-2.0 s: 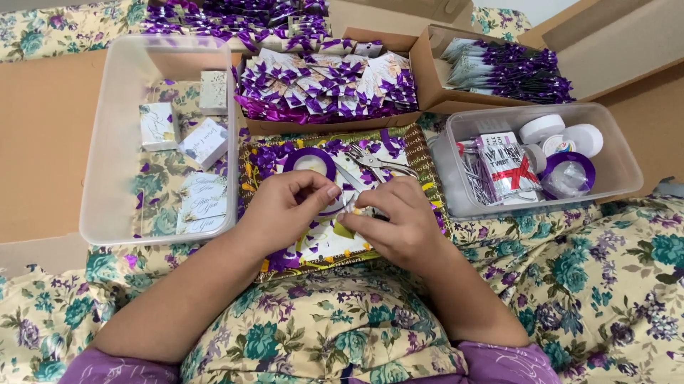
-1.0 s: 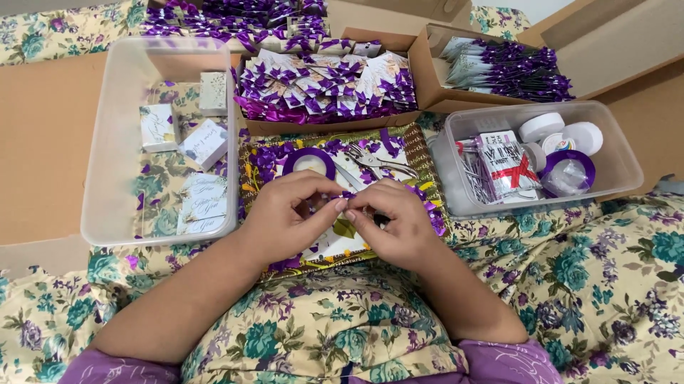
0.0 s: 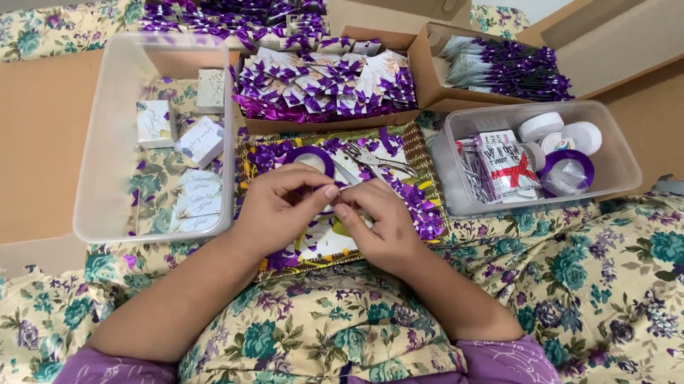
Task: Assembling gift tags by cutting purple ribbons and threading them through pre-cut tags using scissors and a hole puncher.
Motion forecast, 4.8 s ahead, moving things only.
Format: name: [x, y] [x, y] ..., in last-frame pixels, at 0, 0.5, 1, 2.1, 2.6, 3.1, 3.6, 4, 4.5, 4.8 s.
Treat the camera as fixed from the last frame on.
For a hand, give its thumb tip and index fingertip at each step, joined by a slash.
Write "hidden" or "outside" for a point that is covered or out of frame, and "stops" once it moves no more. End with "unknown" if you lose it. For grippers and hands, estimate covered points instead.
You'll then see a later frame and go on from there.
small purple ribbon bow with twist tie: [338, 194] [345, 201] [343, 197] [341, 197] [342, 209] [343, 214] [355, 204] [350, 200] [345, 200] [340, 198]
left hand: [331, 191]/[336, 189] [337, 218]/[339, 196] [332, 204]/[338, 198] [323, 198]/[328, 199] [335, 209]/[339, 212] [335, 219]/[336, 224] [344, 209]/[345, 208] [339, 203]/[343, 197] [336, 205]/[336, 202] [318, 193]/[324, 173]
right hand: [338, 202]/[338, 212] [347, 202]/[337, 219] [344, 202]/[346, 202] [353, 201]/[348, 189] [345, 209]/[342, 207] [350, 225]/[340, 233] [357, 206]/[347, 201] [351, 208]/[347, 205] [348, 213]/[344, 210] [350, 215]/[346, 204]

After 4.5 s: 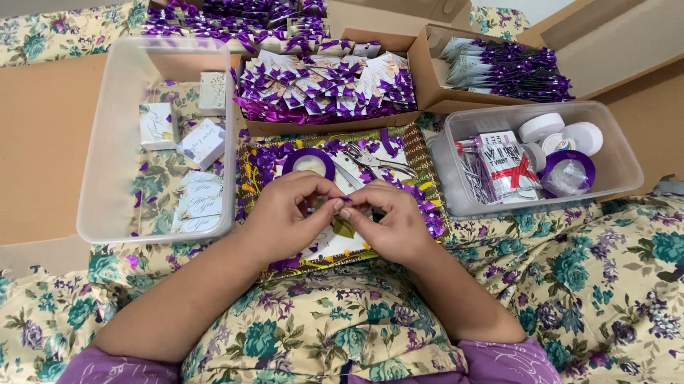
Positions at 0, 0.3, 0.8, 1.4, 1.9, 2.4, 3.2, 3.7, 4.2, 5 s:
white thank-you gift tag: [201, 187] [201, 187] [201, 187] hidden hidden hidden [207, 141] [345, 143] [326, 159] [337, 169]
metal hole punch: [375, 161] [375, 161] [375, 161] [375, 161] [375, 161] [375, 161] [377, 170] [405, 164] [379, 186] [377, 192]
left hand: [336, 205]/[337, 201] [318, 192]/[324, 172] [210, 205]/[201, 177] [202, 213]/[218, 189] [204, 216]/[224, 193] [196, 201]/[214, 178] [185, 157]/[182, 152] [341, 178]/[339, 159] [332, 175]/[330, 160] [338, 183]/[335, 171]
right hand: [348, 212]/[344, 209] [351, 214]/[347, 204] [354, 213]/[348, 212] [383, 190]/[388, 158] [379, 191]/[388, 159] [376, 190]/[388, 158] [385, 195]/[397, 161] [395, 179]/[399, 166] [388, 197]/[377, 179] [393, 193]/[384, 191]

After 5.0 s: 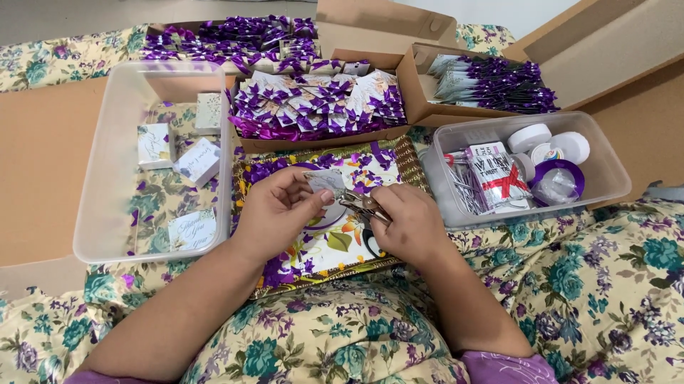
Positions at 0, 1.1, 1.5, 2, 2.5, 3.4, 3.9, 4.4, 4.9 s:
small purple ribbon bow with twist tie: hidden hidden hidden hidden hidden [355, 213] [362, 199] stops
white thank-you gift tag: [325, 182] [312, 181] [311, 182] [291, 171] [293, 173] [322, 200] [322, 206] stops
metal hole punch: [363, 204] [373, 184] [366, 187] stops
left hand: [326, 196]/[324, 184] [321, 196]/[315, 178] [322, 194]/[320, 182] [297, 172]/[278, 135] [301, 175]/[284, 140] [328, 206]/[328, 183] [331, 211]/[336, 192] stops
right hand: [381, 204]/[372, 202] [380, 200]/[388, 170] [361, 208]/[356, 191] [316, 252]/[296, 252] [327, 244]/[330, 244] [360, 227]/[359, 209] [369, 202]/[366, 196] stops

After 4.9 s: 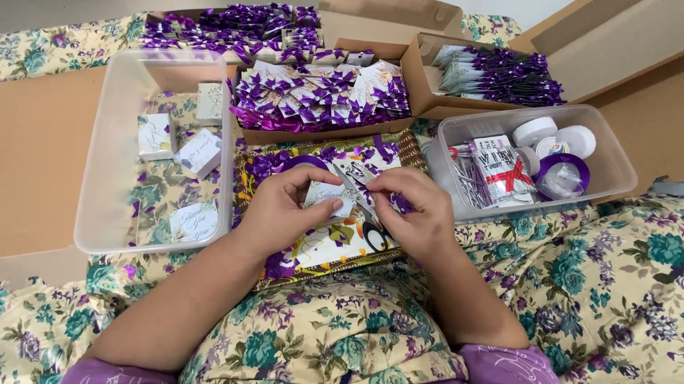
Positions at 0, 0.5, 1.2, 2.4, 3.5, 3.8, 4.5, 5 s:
small purple ribbon bow with twist tie: [364, 191] [356, 194] [350, 194] [343, 199] stops
white thank-you gift tag: [328, 198] [328, 201] [332, 202] [326, 210] stops
left hand: [335, 205]/[340, 182] [333, 208]/[338, 186] [335, 210]/[336, 187] [336, 205]/[336, 197] [333, 208]/[336, 204] stops
right hand: [375, 191]/[368, 185] [365, 204]/[356, 201] [362, 201]/[355, 188] [347, 213]/[345, 204] [357, 204]/[349, 201] [348, 204]/[348, 197] [362, 205]/[357, 196] [350, 212]/[351, 201]

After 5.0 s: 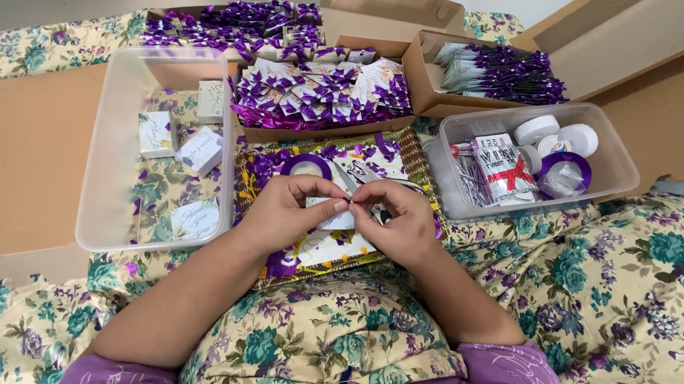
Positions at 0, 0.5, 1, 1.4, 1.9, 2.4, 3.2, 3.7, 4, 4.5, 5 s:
left hand: [340, 207]/[341, 205] [340, 201]/[341, 192] [339, 210]/[341, 209] [337, 205]/[342, 201] [338, 204]/[342, 200] [337, 207]/[342, 205] [340, 212]/[347, 206] [339, 214]/[345, 186] stops
right hand: [352, 210]/[354, 199] [358, 219]/[354, 205] [359, 204]/[348, 204] [360, 200]/[359, 189] [351, 212]/[352, 198] [348, 206]/[346, 206] [356, 213]/[349, 210] [371, 204]/[351, 201] [352, 207]/[346, 198] [352, 204]/[343, 201] [365, 200]/[353, 206]

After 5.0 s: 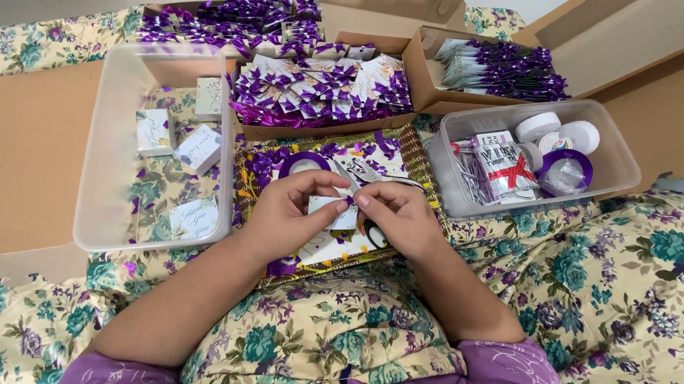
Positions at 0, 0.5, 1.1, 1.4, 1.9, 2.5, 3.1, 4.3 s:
small purple ribbon bow with twist tie: [351, 201] [352, 199] [352, 197] [351, 195] [352, 195] [353, 200] [354, 200] [375, 192]
white thank-you gift tag: [333, 212] [337, 211] [336, 208] [335, 207] [336, 207] [336, 211] [337, 210] [356, 197]
right hand: [366, 199]/[354, 204] [364, 198]/[355, 200] [357, 200]/[356, 191] [359, 194]/[354, 192] [363, 201]/[355, 188] [359, 202]/[353, 201] [370, 201]/[356, 213] [381, 187]/[376, 190]

